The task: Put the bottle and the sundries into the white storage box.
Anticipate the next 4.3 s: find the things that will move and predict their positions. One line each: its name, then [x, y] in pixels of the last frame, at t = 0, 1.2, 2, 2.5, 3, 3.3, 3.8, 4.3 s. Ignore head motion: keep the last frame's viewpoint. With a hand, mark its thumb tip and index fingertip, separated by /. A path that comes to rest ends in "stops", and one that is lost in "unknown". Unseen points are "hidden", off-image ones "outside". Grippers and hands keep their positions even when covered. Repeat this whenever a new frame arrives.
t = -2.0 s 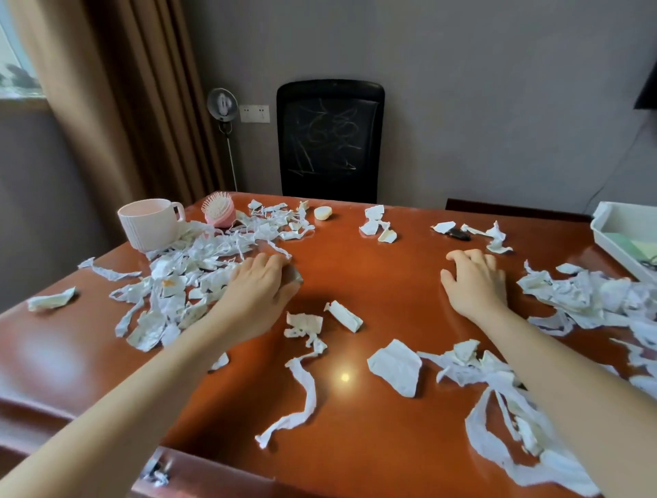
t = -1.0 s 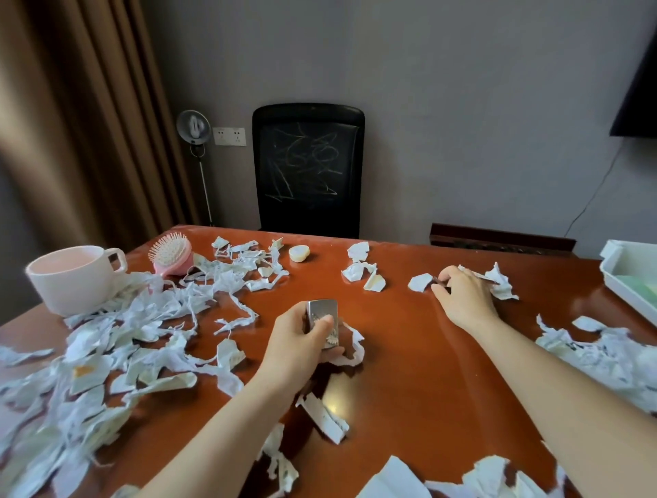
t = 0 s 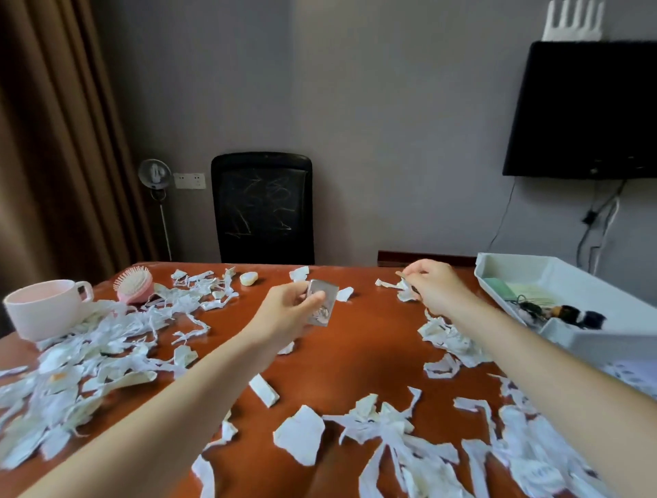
silver metal lighter: [321, 302] [529, 271] [526, 280] [553, 275] [571, 299] [571, 303] [572, 305] hidden
black key fob: hidden [579, 285] [560, 292] [560, 292] [560, 292] [560, 292] [560, 292] hidden
left hand: [325, 288]/[331, 294] [524, 259]/[514, 261] [522, 269]/[513, 272] [532, 260]/[532, 271] [530, 295]/[513, 282] [530, 295]/[515, 284] [524, 277]/[516, 275] [447, 273]/[442, 279]
right hand: [407, 271]/[398, 276] [573, 265]/[575, 272] [549, 276]/[542, 276] [540, 266]/[532, 265] [562, 300]/[564, 296] [569, 302]/[568, 302] [558, 271]/[552, 278] [466, 258]/[465, 267]

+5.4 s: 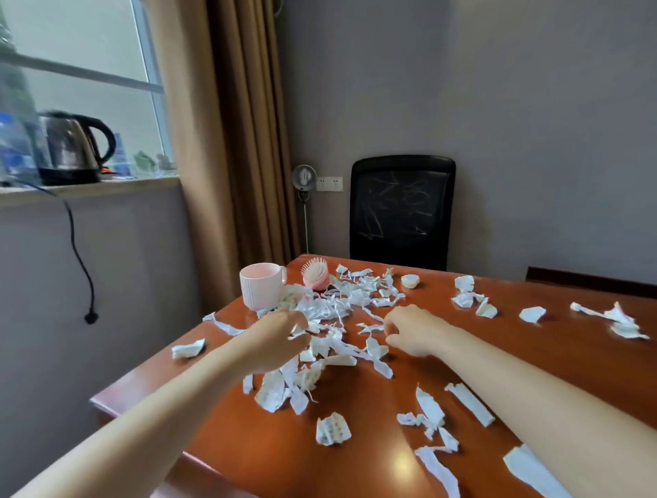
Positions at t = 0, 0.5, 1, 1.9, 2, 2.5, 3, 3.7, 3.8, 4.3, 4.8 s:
pink hairbrush: [315, 274] [315, 274] [335, 262] [380, 237] [401, 239] [577, 259] outside outside outside outside outside
small white rounded case: [411, 280] [411, 280] [404, 281] [436, 274] [453, 268] [649, 261] outside outside outside outside outside
left hand: [311, 333]/[311, 325] [328, 279]/[323, 261] [325, 277]/[323, 258] [394, 230]/[381, 211] [415, 234]/[402, 215] [586, 220]/[593, 228] outside outside outside outside outside

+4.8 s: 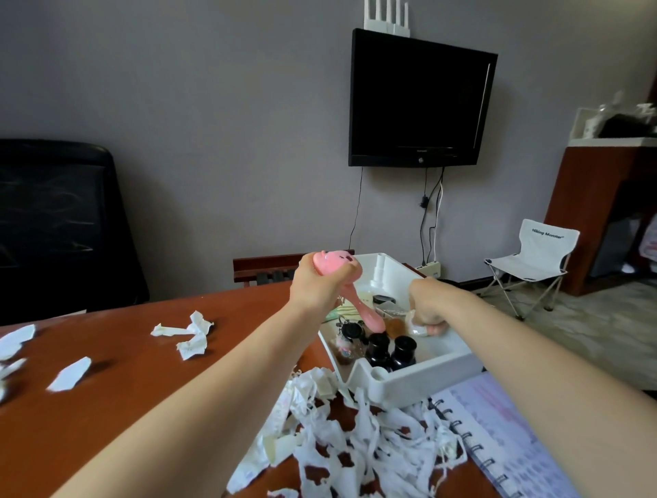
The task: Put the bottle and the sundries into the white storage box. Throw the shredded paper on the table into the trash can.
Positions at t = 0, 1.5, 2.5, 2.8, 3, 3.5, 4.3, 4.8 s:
pink hairbrush: [342, 274] [401, 319] stops
left hand: [364, 264]/[335, 255] [367, 299]/[366, 316] outside unknown
right hand: [431, 323]/[427, 319] [397, 326]/[384, 322] outside unknown

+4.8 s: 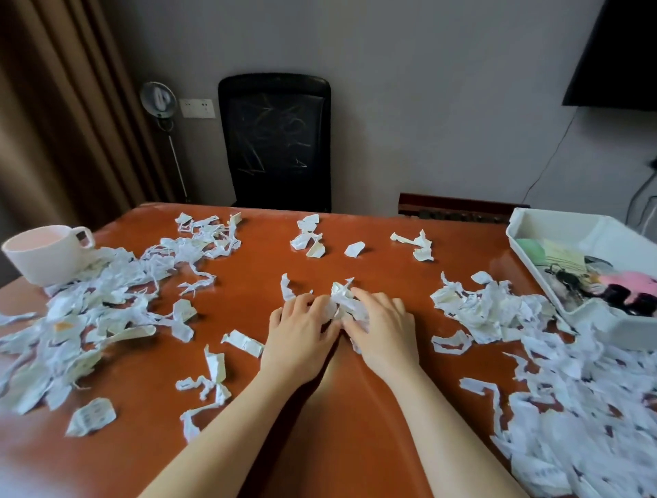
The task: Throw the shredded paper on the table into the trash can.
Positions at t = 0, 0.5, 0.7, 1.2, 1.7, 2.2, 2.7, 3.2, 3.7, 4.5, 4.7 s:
bunch of white paper strips: [342, 305] [337, 309] [344, 310] [337, 316] [308, 332] [295, 335] [294, 331] [282, 302] [44, 335] outside outside
left hand: [339, 310]/[331, 291] [327, 312]/[326, 306] [325, 314]/[322, 320] [305, 292]/[312, 317] [272, 286]/[286, 315] [257, 287]/[274, 282] [249, 286]/[259, 316] [224, 245]/[237, 250] outside/[20, 291] outside outside
right hand: [345, 309]/[351, 278] [350, 305]/[357, 313] [349, 302]/[350, 306] [357, 294]/[358, 313] [326, 300]/[329, 294] [293, 346]/[303, 319] [317, 324]/[329, 342] [321, 277]/[341, 314] [87, 268]/[82, 290] outside outside

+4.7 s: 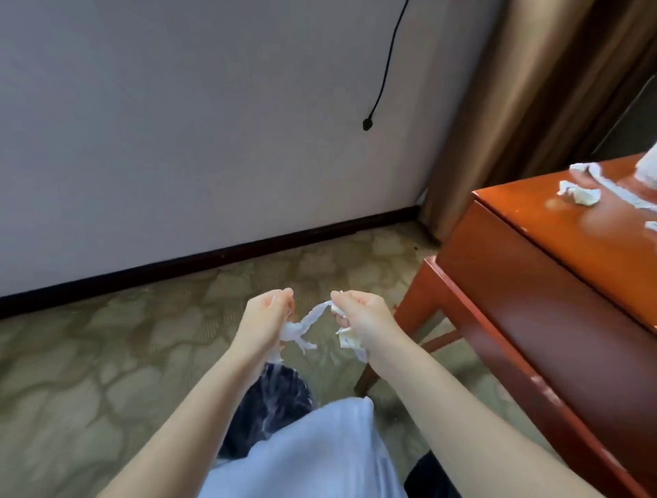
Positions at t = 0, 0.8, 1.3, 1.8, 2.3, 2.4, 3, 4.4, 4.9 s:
bunch of white paper strips: [311, 324] [265, 393] [262, 423] stops
left hand: [288, 298]/[286, 315] [239, 374]/[246, 382] [242, 380]/[242, 387] [301, 346]/[300, 348] outside/[614, 367] outside outside outside outside
right hand: [333, 299]/[333, 315] [273, 373]/[269, 388] [278, 363]/[274, 375] [323, 347]/[316, 352] outside/[649, 345] outside outside outside outside

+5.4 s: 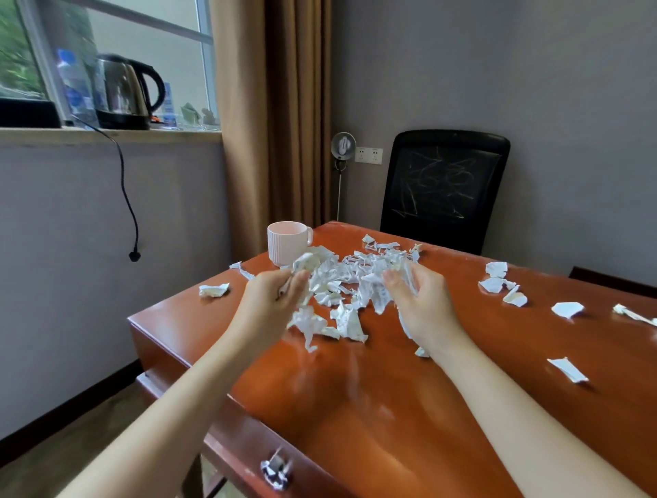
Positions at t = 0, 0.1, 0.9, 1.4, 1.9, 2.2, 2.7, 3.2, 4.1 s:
bunch of torn white paper scraps: [339, 287] [330, 278] [26, 329] outside outside outside outside outside hidden
left hand: [307, 268]/[294, 301] [300, 250]/[283, 286] outside outside outside outside outside outside [266, 309]/[235, 275]
right hand: [381, 266]/[392, 292] [368, 255]/[379, 288] [36, 289]/[44, 326] outside outside outside outside [34, 497]/outside [291, 330]/[308, 298]

